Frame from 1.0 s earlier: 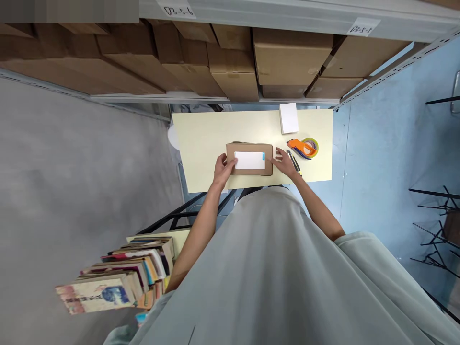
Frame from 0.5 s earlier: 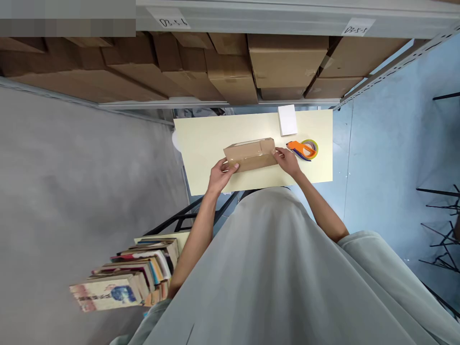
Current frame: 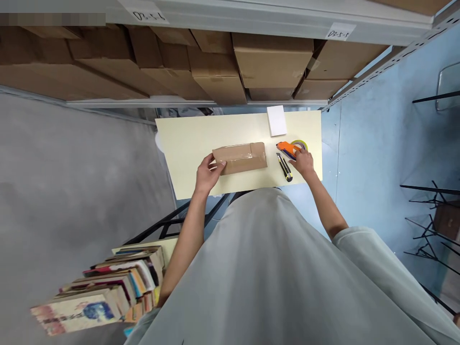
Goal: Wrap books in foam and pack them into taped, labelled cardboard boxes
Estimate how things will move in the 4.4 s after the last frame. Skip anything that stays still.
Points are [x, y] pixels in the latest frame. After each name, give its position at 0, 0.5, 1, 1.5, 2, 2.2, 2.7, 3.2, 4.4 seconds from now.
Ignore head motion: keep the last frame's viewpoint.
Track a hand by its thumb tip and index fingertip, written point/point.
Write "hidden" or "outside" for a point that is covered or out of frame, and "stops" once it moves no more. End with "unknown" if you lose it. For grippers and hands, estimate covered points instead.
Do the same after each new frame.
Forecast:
orange and blue tape dispenser: [291, 149] [287, 151] [260, 176] [255, 191] [250, 206] [249, 206] [244, 209] [264, 203] [255, 161]
left hand: [225, 162]/[216, 153] [227, 163]/[214, 151] [243, 183]/[244, 168] [229, 200]/[230, 198] [222, 227]/[231, 208] [222, 227]/[233, 215] [220, 209]/[230, 209] [220, 196]/[226, 197] [216, 160]/[217, 161]
right hand: [288, 160]/[291, 154] [288, 164]/[291, 163] [269, 190]/[271, 182] [268, 201]/[266, 190] [273, 202]/[260, 200] [274, 202]/[260, 201] [261, 219]/[264, 210] [267, 213]/[282, 209] [258, 169]/[273, 164]

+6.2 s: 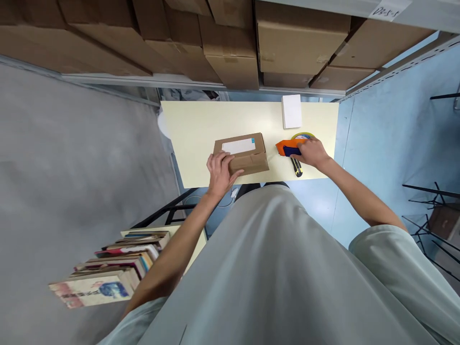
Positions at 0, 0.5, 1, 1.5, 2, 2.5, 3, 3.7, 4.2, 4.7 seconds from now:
orange and blue tape dispenser: [294, 147] [295, 148] [287, 147] [289, 146] [287, 144] [273, 165] [277, 152] [276, 159] [286, 140] [279, 152]
right hand: [292, 155]/[298, 150] [295, 156]/[299, 155] [294, 150]/[291, 152] [296, 148]/[289, 148] [292, 145]/[286, 147] [278, 167]/[273, 167] [284, 154]/[278, 154] [279, 164]/[277, 162] [291, 145]/[289, 143] [277, 162]/[282, 157]

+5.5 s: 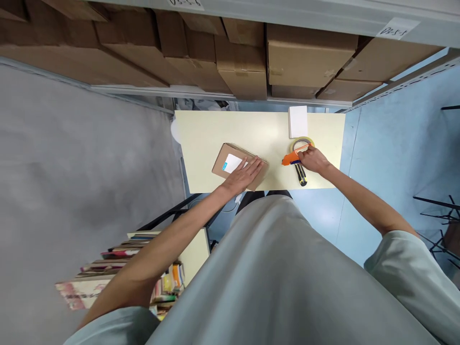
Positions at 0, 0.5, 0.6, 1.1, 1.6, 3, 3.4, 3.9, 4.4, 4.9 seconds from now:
small cardboard box with white label: [240, 167] [244, 165] [242, 163] [243, 162] [242, 167] [236, 180] [253, 200] [245, 174] [251, 174] [256, 171]
orange and blue tape dispenser: [298, 153] [284, 155] [284, 157] [281, 168] [294, 150] [283, 166] [299, 150] [296, 160] [312, 153] [316, 154]
left hand: [248, 181]/[265, 162] [249, 161]/[219, 145] [247, 152]/[213, 144] [260, 159]/[249, 138] [260, 172]/[257, 148] [257, 195]/[257, 162] [270, 211]/[272, 172] [264, 181]/[253, 146] [265, 175]/[253, 142] [270, 172]/[256, 139]
right hand: [299, 161]/[300, 156] [285, 162]/[286, 157] [284, 167]/[286, 162] [285, 173]/[284, 170] [295, 160]/[296, 153] [284, 175]/[288, 165] [289, 160]/[296, 162] [290, 167]/[301, 160] [305, 157]/[315, 155] [306, 158]/[315, 153]

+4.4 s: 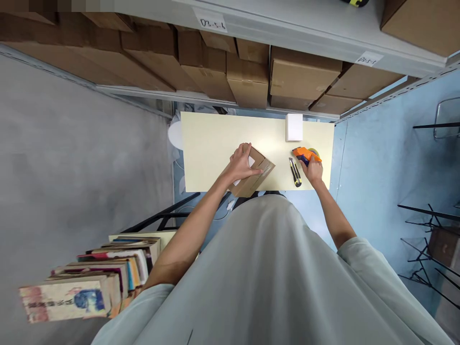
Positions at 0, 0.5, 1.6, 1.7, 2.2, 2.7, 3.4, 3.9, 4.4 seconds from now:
small cardboard box with white label: [250, 172] [255, 168] [249, 160] [249, 160] [250, 160] [255, 162] stops
left hand: [263, 172]/[253, 143] [268, 169]/[256, 140] [236, 159]/[234, 156] [234, 157]/[234, 154] [246, 172]/[233, 159] [239, 163]/[234, 158] [236, 161]/[235, 159] [238, 170]/[235, 161] [244, 179]/[236, 162]
right hand: [300, 158]/[308, 158] [300, 159]/[308, 155] [265, 154]/[271, 147] [262, 154]/[269, 146] [263, 167]/[272, 151] [273, 160]/[275, 157] [277, 159]/[276, 163] [278, 166]/[279, 159] [264, 178]/[275, 161]

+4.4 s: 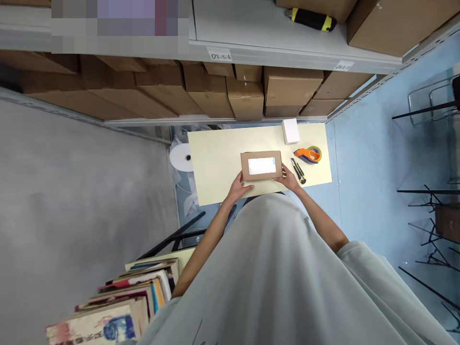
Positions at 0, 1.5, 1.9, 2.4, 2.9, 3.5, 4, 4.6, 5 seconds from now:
small cardboard box with white label: [261, 165] [354, 137] hidden hidden hidden hidden hidden hidden hidden
cream book with blue picture and Chinese title: [92, 329] [92, 329] [92, 329] [92, 329] [92, 329] [92, 329] [92, 329] [94, 334] outside
left hand: [255, 182]/[244, 168] [343, 134]/[346, 127] [301, 156]/[299, 152] [261, 183]/[257, 184] [212, 203]/[221, 212] [183, 261]/[198, 256] outside unknown
right hand: [273, 177]/[279, 161] [357, 152]/[348, 155] [339, 147]/[332, 148] [301, 161]/[298, 160] [263, 183]/[264, 179] [211, 217]/[213, 213] [144, 310]/[152, 298] [110, 317]/[124, 299] [104, 330]/[124, 310]

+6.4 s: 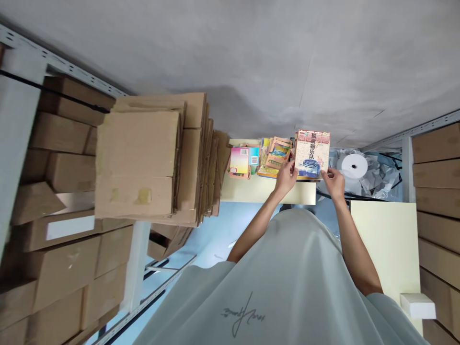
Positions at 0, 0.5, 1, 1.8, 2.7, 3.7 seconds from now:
thin orange picture booklet: [278, 152] [278, 152] [278, 152] [275, 158] [309, 171] hidden
left hand: [296, 169]/[297, 162] [292, 169]/[293, 163] [292, 163]/[290, 157] [270, 164]/[269, 161] [308, 179]/[303, 172] [300, 176]/[300, 172]
right hand: [321, 168]/[322, 170] [322, 167]/[325, 166] [317, 164]/[323, 157] [282, 172]/[280, 165] [327, 176]/[327, 166] [320, 176]/[319, 174]

